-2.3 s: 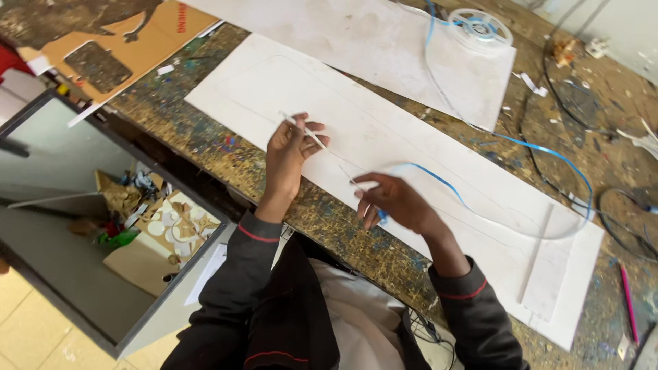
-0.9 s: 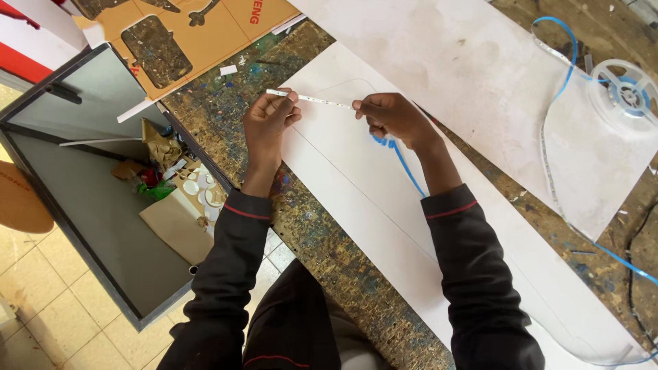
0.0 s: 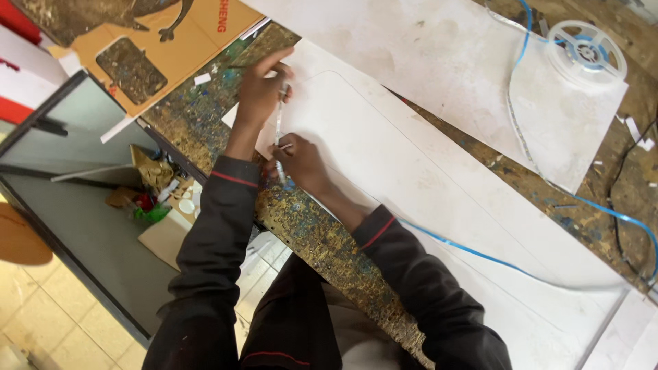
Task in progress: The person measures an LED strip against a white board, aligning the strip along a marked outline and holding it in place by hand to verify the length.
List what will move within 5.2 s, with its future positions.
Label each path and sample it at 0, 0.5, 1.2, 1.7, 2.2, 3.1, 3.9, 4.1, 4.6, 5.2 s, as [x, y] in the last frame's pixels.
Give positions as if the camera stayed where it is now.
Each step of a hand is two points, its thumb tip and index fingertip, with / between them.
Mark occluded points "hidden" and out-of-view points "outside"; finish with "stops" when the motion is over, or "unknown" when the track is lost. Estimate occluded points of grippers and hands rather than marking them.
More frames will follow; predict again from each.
white LED strip with blue backing: [452, 245] [447, 247] [459, 245] [465, 245] [465, 244] [465, 241] [459, 237] [442, 228] [435, 210] [456, 221]
left hand: [284, 71]/[294, 48] [306, 87]/[313, 83] [313, 105]/[317, 100] [271, 109]/[274, 109] [266, 109]/[268, 108] [264, 102]/[266, 108] [263, 101]/[263, 104] [264, 96]/[267, 105] [270, 90]/[265, 99] [273, 104]/[268, 110]
right hand: [269, 148]/[274, 153] [288, 132]/[287, 128] [321, 101]/[322, 102] [325, 86]/[327, 85] [323, 80]/[327, 79] [325, 77]/[328, 75] [316, 84]/[323, 78] [288, 91]/[300, 74] [280, 105]/[281, 83] [278, 111]/[272, 93]

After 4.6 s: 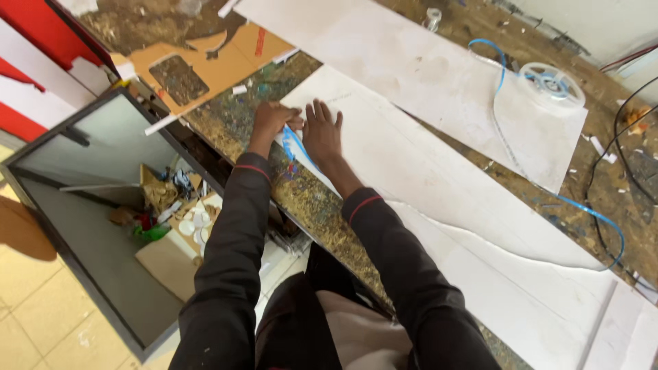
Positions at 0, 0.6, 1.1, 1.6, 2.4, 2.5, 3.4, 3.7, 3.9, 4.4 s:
white LED strip with blue backing: [442, 223] [461, 234] [444, 226] [438, 225] [449, 223] [452, 230] [459, 241] [454, 218] [452, 222] [453, 224]
left hand: [297, 110]/[291, 118] [299, 121]/[292, 127] [292, 118]/[294, 127] [288, 120]/[290, 127] [289, 120]/[289, 120] [289, 118]/[290, 118] [288, 123]/[291, 115] [290, 113]/[287, 116] [293, 118]/[289, 121] [290, 127]/[292, 123]
right hand: [306, 122]/[308, 105] [304, 127]/[299, 112] [299, 129]/[295, 112] [308, 115]/[306, 122] [297, 151]/[299, 146] [297, 152]/[301, 154] [336, 132]/[334, 132] [343, 106]/[343, 91] [347, 92]/[348, 88] [338, 98]/[336, 96]

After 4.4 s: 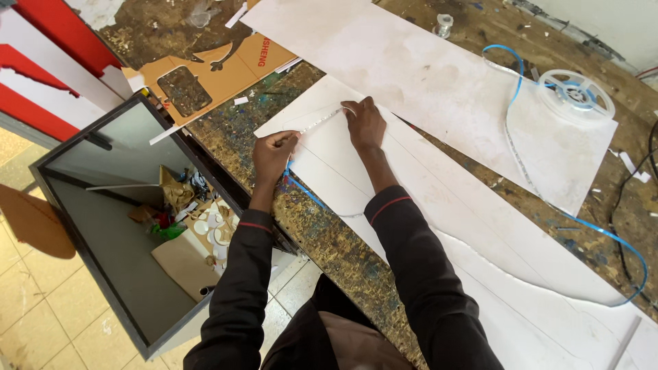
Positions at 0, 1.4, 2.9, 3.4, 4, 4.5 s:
white LED strip with blue backing: [463, 243] [477, 258] [473, 258] [474, 260] [471, 257] [478, 267]
left hand: [296, 139]/[298, 134] [293, 135]/[290, 146] [287, 138]/[285, 141] [288, 137]/[285, 141] [286, 139]/[288, 139] [284, 144]/[285, 144]
right hand: [347, 109]/[345, 106] [352, 109]/[355, 113] [368, 106]/[364, 103] [356, 113]/[355, 110] [354, 114]/[354, 116] [352, 118]/[353, 117]

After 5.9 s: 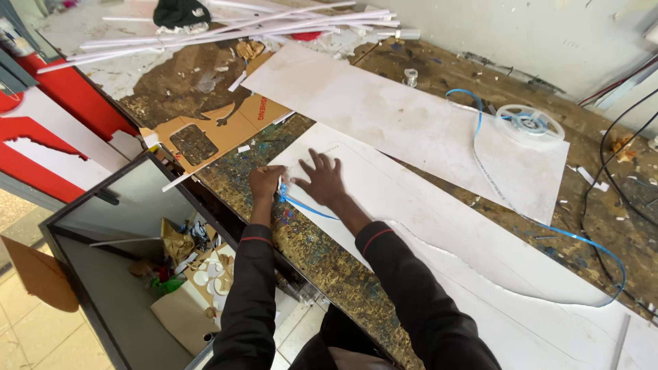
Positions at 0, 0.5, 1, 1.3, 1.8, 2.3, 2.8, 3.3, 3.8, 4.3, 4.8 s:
white LED strip with blue backing: [442, 250] [437, 238] [446, 234] [415, 217] [435, 242] [396, 218] [387, 187] [369, 192] [369, 194] [366, 209] [382, 193]
left hand: [282, 168]/[284, 173] [294, 163]/[294, 161] [301, 160]/[293, 156] [299, 155]/[298, 154] [298, 157]/[299, 159] [296, 157]/[296, 157] [290, 159]/[297, 159] [289, 146]/[291, 157] [280, 142]/[280, 145] [291, 161]/[300, 160] [301, 152]/[304, 154]
right hand: [292, 179]/[299, 161] [297, 163]/[301, 169] [357, 202]/[357, 202] [463, 250]/[456, 242] outside/[633, 342] [415, 239]/[420, 222] [413, 198]/[417, 198] [402, 199]/[400, 199] [408, 203]/[405, 201] [397, 213]/[395, 224] [408, 212]/[408, 207]

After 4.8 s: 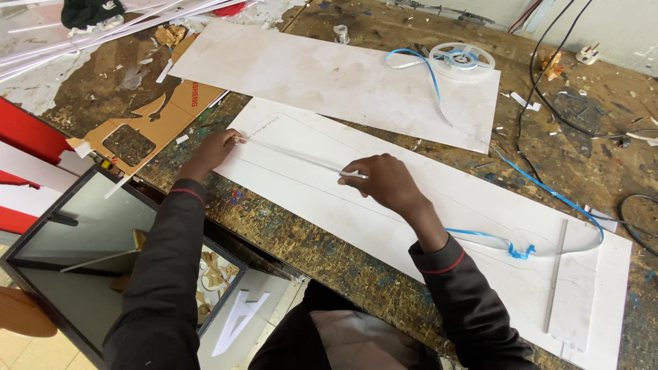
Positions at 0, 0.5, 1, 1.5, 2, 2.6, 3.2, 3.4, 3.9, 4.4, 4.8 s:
white LED strip with blue backing: [324, 165] [337, 161] [337, 151] [335, 163] [332, 170] [336, 178] [341, 178] [340, 182] [346, 185] [350, 196] [351, 198]
right hand: [342, 180]/[344, 174] [365, 169]/[362, 166] [361, 164]/[364, 181] [357, 173]/[354, 187] [358, 181]/[353, 188] [367, 192]/[361, 195] [373, 190]/[371, 201] [367, 196]/[369, 200] [397, 204]/[400, 213] [398, 215]/[399, 223] [400, 218]/[401, 225]

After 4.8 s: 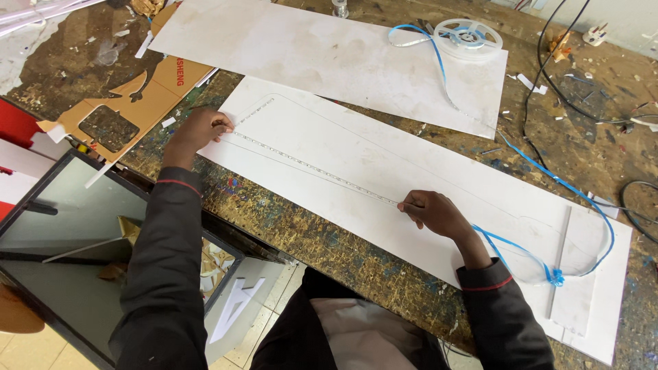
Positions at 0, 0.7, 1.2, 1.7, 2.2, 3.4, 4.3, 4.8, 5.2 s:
white LED strip with blue backing: [352, 186] [351, 183] [350, 182] [357, 178] [355, 181] [371, 186] [378, 189] stops
left hand: [228, 130]/[232, 128] [231, 134]/[233, 129] [228, 132]/[230, 128] [231, 133]/[231, 129] [229, 131]/[229, 127] [231, 132]/[224, 130] [227, 132]/[228, 131] [226, 145]/[228, 128] [227, 147]/[228, 129]
right hand: [403, 208]/[404, 214] [405, 204]/[405, 210] [406, 203]/[406, 211] [436, 206]/[434, 213] [465, 223]/[462, 230] [519, 245]/[523, 257] [528, 247]/[536, 259] [537, 249]/[540, 257] [529, 245]/[537, 255]

